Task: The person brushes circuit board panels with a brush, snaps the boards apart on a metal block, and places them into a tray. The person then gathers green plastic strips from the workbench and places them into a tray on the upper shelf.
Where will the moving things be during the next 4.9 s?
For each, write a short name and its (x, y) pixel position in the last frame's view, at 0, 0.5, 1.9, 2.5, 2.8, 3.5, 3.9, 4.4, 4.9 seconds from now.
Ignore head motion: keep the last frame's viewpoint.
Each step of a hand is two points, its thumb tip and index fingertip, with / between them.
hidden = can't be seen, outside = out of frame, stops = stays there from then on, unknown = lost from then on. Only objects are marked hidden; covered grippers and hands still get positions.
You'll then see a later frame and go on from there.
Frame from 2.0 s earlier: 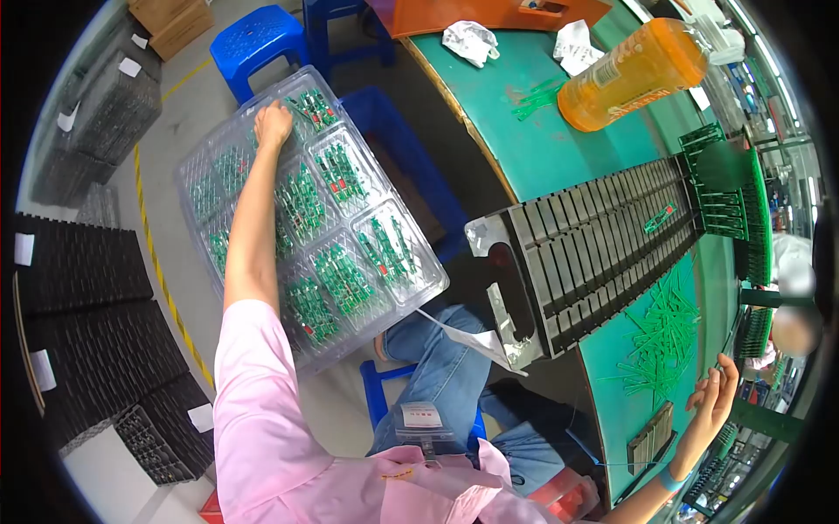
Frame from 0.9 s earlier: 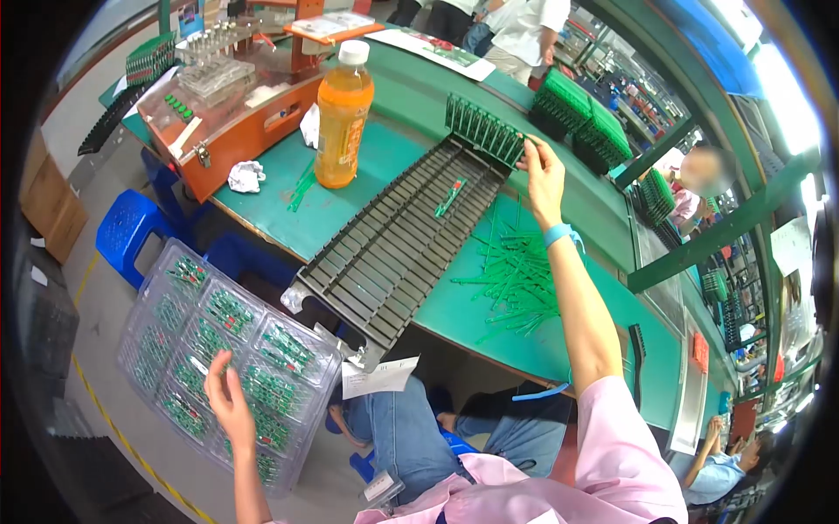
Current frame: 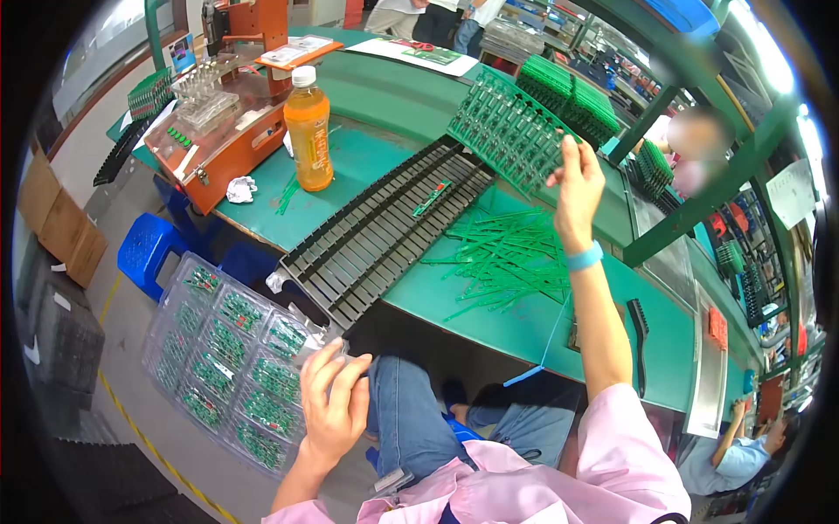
green circuit board panel: (511, 134) (544, 302) (553, 397) (551, 399) (548, 400) (544, 402) (536, 403) stops
left hand: (363, 379)/(367, 360) (446, 362)/(446, 323) (498, 461)/(478, 397) (505, 468)/(485, 401) (502, 468)/(483, 402) (495, 464)/(487, 402) (489, 460)/(478, 400) (480, 454)/(470, 397) (486, 454)/(478, 397)
right hand: (570, 141)/(561, 138) (626, 288)/(615, 286) (627, 363)/(612, 363) (617, 360)/(599, 357) (616, 358)/(598, 354) (607, 358)/(590, 353) (600, 357)/(585, 349) (601, 362)/(587, 367) (610, 361)/(591, 362)

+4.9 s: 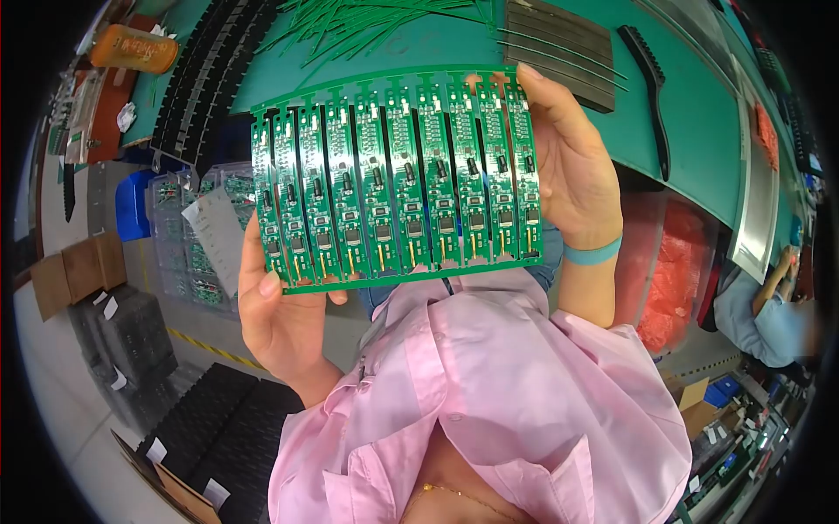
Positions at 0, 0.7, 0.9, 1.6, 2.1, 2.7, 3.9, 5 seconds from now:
green circuit board panel: (396, 179) (398, 186) (399, 188) (378, 175) (364, 134) (368, 139) (359, 141) (367, 136)
black brush: (652, 96) (652, 96) (652, 96) (653, 80) (662, 84) (468, 79) (389, 91) (395, 173)
left hand: (266, 280)/(262, 191) (270, 293)/(263, 207) (272, 298)/(259, 211) (282, 286)/(260, 211) (318, 220)/(308, 176) (315, 209)/(322, 180) (302, 201)/(325, 178) (277, 201)/(326, 181)
right hand: (532, 78)/(484, 83) (543, 90)/(498, 91) (546, 94)/(505, 99) (675, 107)/(670, 93) (668, 122)/(682, 121) (524, 96)/(503, 70) (456, 104)/(424, 77) (469, 196)/(434, 176)

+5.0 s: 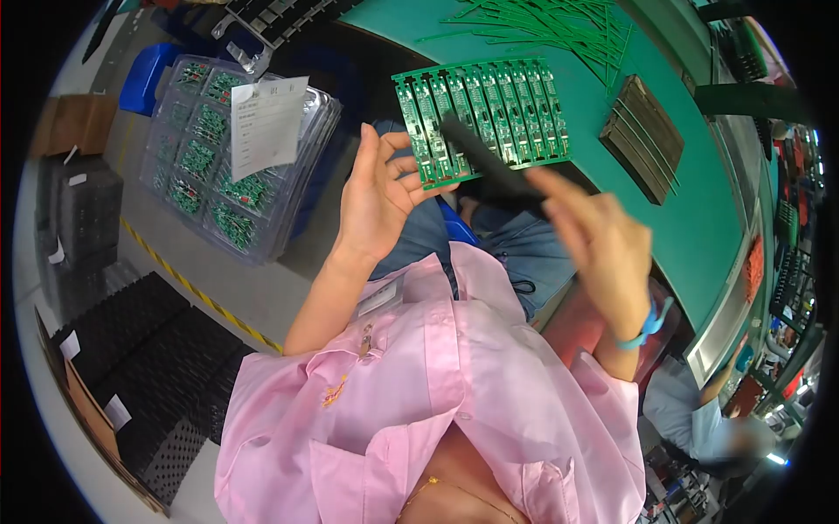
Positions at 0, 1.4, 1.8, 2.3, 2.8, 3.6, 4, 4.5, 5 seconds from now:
green circuit board panel: (482, 122) (490, 115) (525, 111) (661, 166) (744, 273) (716, 293) (735, 225) (707, 161) (702, 152)
black brush: (501, 170) (625, 135) (716, 215) (742, 211) stops
few thin green edge strips: (646, 144) (646, 144) (646, 144) (646, 144) (646, 144) (664, 151) (603, 23) hidden hidden
left hand: (356, 132)/(414, 140) (427, 156)/(424, 133) (434, 163)/(427, 127) (581, 206)/(582, 163) (627, 117)/(612, 98) (665, 104)/(631, 94) outside (492, 49)/(488, 21) (485, 87)/(492, 59)
right hand: (554, 223)/(535, 192) (649, 198)/(649, 169) (704, 249)/(719, 236) (663, 238)/(657, 212) (743, 325)/(733, 324) (730, 334)/(722, 327) (753, 257)/(759, 253) (724, 157)/(730, 151) (724, 151)/(725, 144)

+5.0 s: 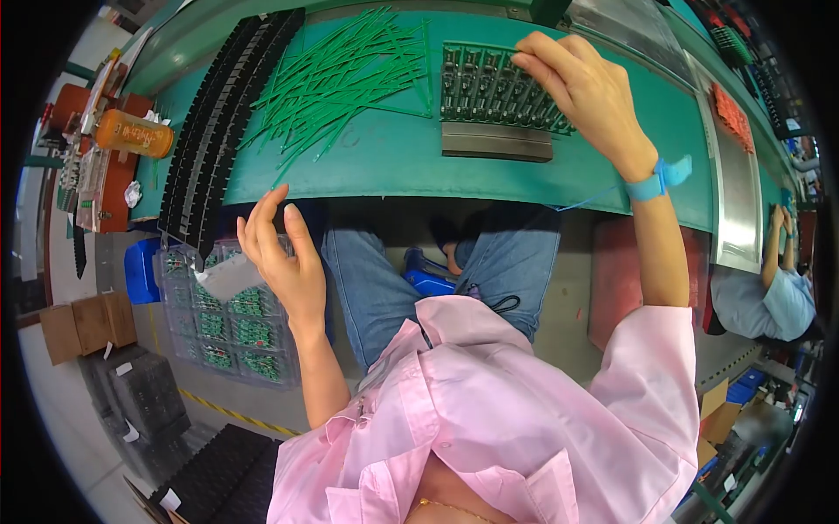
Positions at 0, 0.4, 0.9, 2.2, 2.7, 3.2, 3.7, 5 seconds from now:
green circuit board panel: (505, 89) (508, 80) (511, 71) (541, 48) (526, 92) (507, 105) (500, 108) (512, 109)
left hand: (296, 214)/(288, 192) (286, 230)/(280, 209) (300, 233)/(295, 209) (420, 129)/(413, 84) (430, 106)/(419, 70) (435, 125)/(424, 110) (431, 129)/(425, 117) (472, 89)/(455, 75)
right hand: (522, 62)/(525, 52) (500, 31)/(505, 37) (512, 24)/(516, 34) (557, 142)/(544, 114) (595, 111)/(599, 94) (565, 102)/(568, 94) (567, 120)/(570, 107) (559, 107)/(564, 95)

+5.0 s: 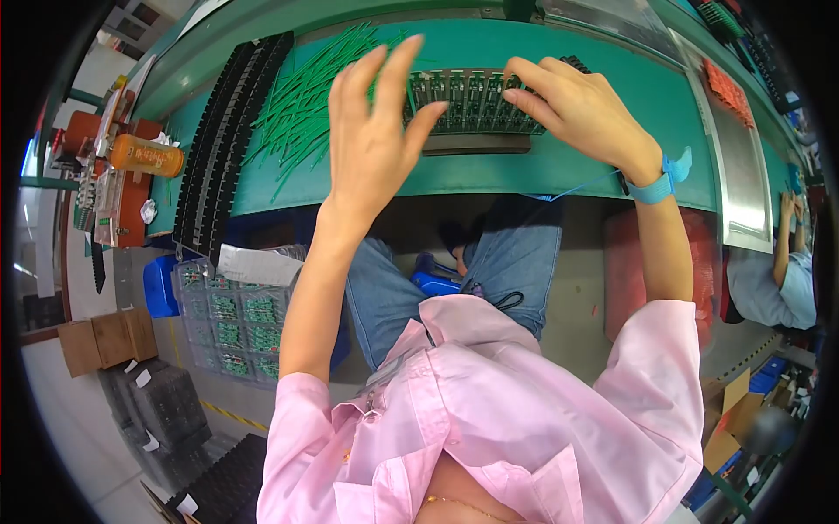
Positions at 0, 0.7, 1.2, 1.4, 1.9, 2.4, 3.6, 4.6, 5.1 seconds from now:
bunch of narrow circuit boards: hidden hidden hidden hidden (432, 89) (364, 145) (236, 360) (206, 302) (195, 304)
bunch of narrow circuit boards: hidden hidden hidden hidden (537, 65) (532, 117) (285, 312) (269, 271) (239, 298)
left hand: (428, 89)/(410, 78) (472, 61)/(452, 62) (463, 39)/(448, 43) (464, 43)/(445, 47) (443, 33)/(427, 46) (322, 34)/(321, 59) (213, 366)/(226, 366) (187, 300)/(188, 304) (157, 315)/(156, 311)
right hand: (520, 94)/(524, 82) (496, 50)/(507, 49) (483, 44)/(494, 47) (484, 44)/(493, 48) (530, 16)/(531, 28) (525, 38)/(516, 55) (298, 266)/(306, 277) (305, 242)/(318, 247) (270, 237)/(277, 252)

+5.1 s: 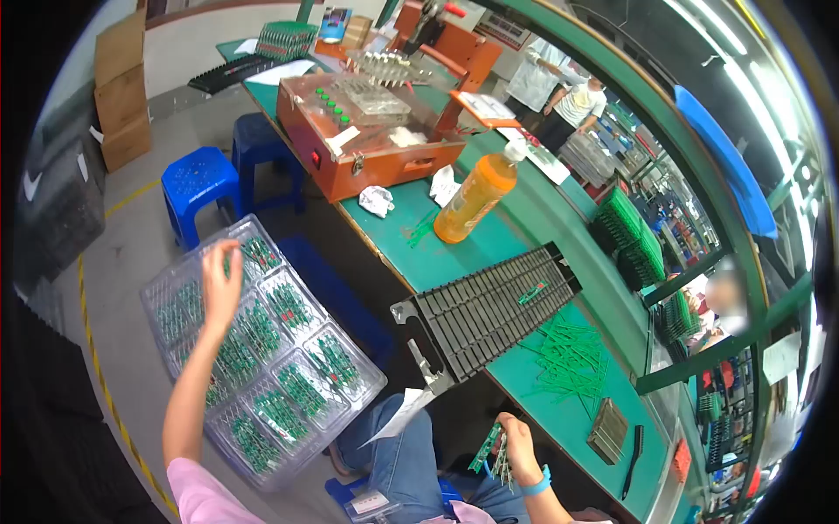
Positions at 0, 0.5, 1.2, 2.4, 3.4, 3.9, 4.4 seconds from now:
bunch of narrow circuit boards: (494, 452) (490, 507) (265, 416) (207, 296) (284, 320) (284, 320) hidden
single narrow circuit board with red sticker: (531, 293) (531, 293) (531, 293) (531, 293) (578, 307) (573, 354) (595, 388)
left hand: (237, 256)/(237, 247) (478, 491)/(479, 472) (288, 424)/(289, 402) (216, 277)/(214, 271) (377, 339)/(382, 331) (423, 324)/(427, 331) (440, 335)/(440, 345)
right hand: (506, 418)/(498, 431) (477, 436)/(482, 436) (429, 448)/(422, 423) (594, 345)/(594, 333) (604, 298)/(601, 297) (602, 345)/(595, 342) (621, 378)/(613, 373)

